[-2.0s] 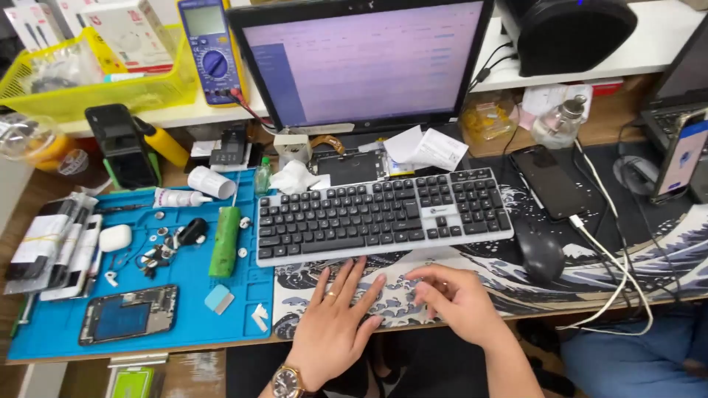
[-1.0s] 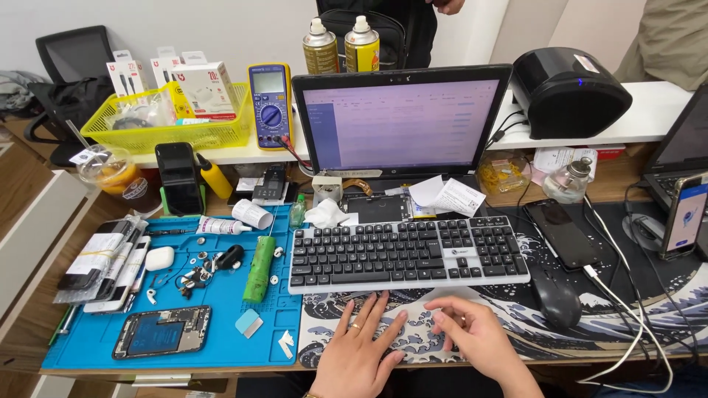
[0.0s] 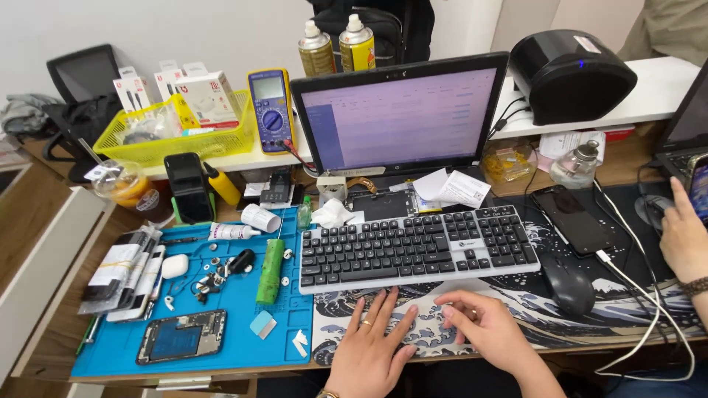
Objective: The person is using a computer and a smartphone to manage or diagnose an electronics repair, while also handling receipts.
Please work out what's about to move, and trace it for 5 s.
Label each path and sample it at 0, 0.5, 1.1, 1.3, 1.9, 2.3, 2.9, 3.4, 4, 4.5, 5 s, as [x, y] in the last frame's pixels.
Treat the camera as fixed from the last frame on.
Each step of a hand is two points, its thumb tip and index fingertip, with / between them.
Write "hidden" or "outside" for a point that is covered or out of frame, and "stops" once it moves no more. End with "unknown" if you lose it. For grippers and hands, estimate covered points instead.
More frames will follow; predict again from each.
black computer mouse: [570, 289] [570, 289] [570, 289] [570, 289] [570, 289] [562, 274] [558, 277] stops
right hand: [445, 311]/[433, 305] [444, 312]/[434, 307] [446, 307]/[435, 302] [446, 306]/[434, 301] [446, 308]/[435, 301] [547, 273]/[568, 251] [545, 282]/[560, 256] [547, 280]/[559, 256] [545, 276]/[556, 256] [544, 276]/[552, 255] [543, 277]/[550, 256]

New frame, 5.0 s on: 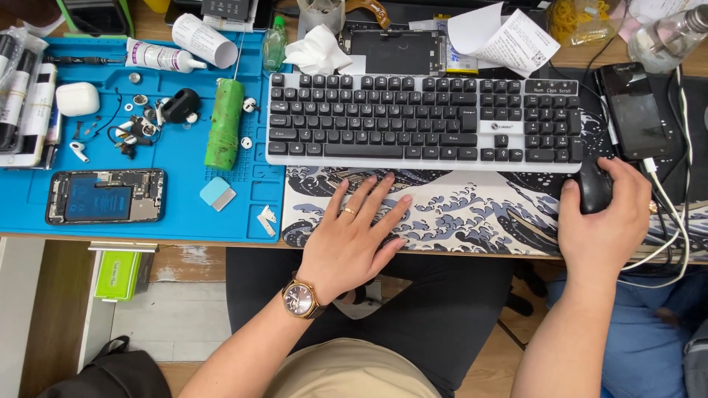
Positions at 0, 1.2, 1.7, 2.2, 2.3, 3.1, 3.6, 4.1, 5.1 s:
black computer mouse: [594, 185] [595, 205] [592, 189] stops
left hand: [405, 240]/[411, 197] [406, 243]/[409, 199] [407, 240]/[411, 197] [394, 255]/[408, 201] [376, 231]/[407, 201] [369, 227]/[415, 197] stops
right hand: [577, 184]/[601, 161] [574, 197]/[585, 199] [573, 187]/[598, 162] [576, 186]/[599, 164] [576, 186]/[598, 164] [585, 188]/[605, 164] [583, 189]/[601, 166] [581, 191]/[599, 168] [584, 194]/[605, 169]

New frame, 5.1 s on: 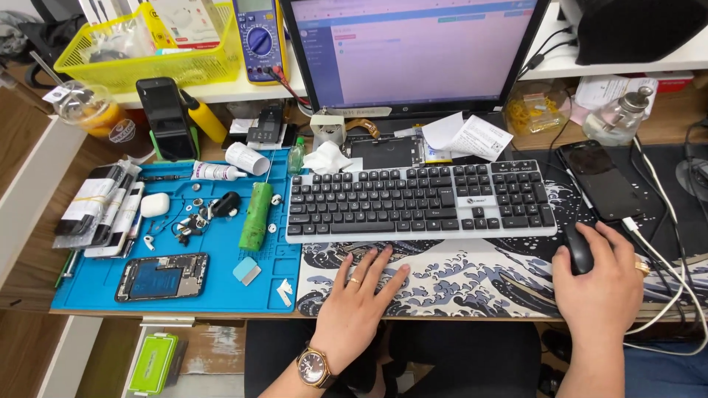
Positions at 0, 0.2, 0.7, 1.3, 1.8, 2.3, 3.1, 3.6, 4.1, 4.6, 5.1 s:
right hand: [567, 253]/[580, 228] [563, 250]/[575, 226] [564, 251]/[571, 228] [564, 250]/[577, 229] [569, 254]/[580, 232] [568, 254]/[578, 233] [561, 246]/[576, 225] [557, 248]/[570, 225] [562, 248]/[573, 227] [561, 254]/[567, 229] [560, 256]/[564, 232]

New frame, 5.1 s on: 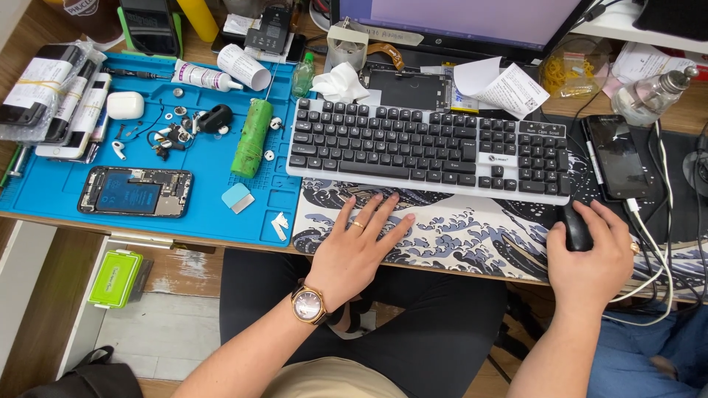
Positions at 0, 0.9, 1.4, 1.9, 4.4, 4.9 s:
black computer mouse: [576, 228] [578, 223] [579, 222] [584, 225] hidden [585, 243]
left hand: [370, 239]/[411, 217] [373, 240]/[412, 215] [370, 239]/[411, 217] [373, 238]/[413, 215] [420, 232]/[416, 206] [414, 232]/[417, 205]

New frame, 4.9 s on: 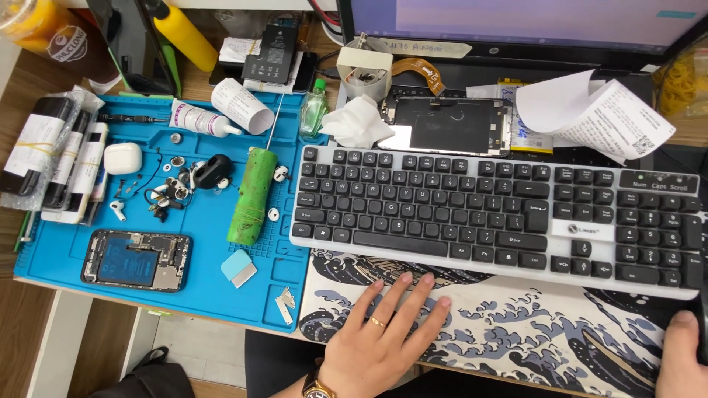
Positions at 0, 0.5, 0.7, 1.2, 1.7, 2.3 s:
black computer mouse: [702, 326] outside outside outside outside outside
curled receipt with QR code: [601, 114] [601, 114] [601, 114] [601, 114] [601, 114] outside
left hand: [442, 330]/[446, 299] [437, 326]/[447, 299] [424, 326]/[445, 300] [418, 325]/[442, 299] [428, 355]/[454, 306] [707, 124]/[666, 123]
right hand: [683, 313]/[694, 314] [696, 318]/outside [706, 320]/outside [702, 319]/outside unknown

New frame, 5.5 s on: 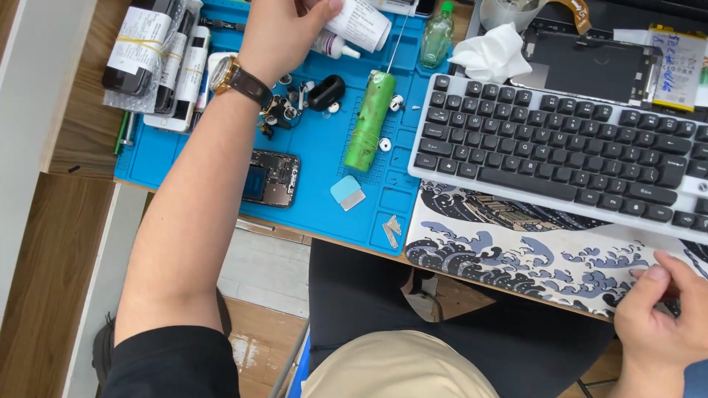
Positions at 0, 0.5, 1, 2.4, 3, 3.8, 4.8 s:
long wrinkled receipt: hidden hidden hidden hidden [568, 247] [581, 271] hidden

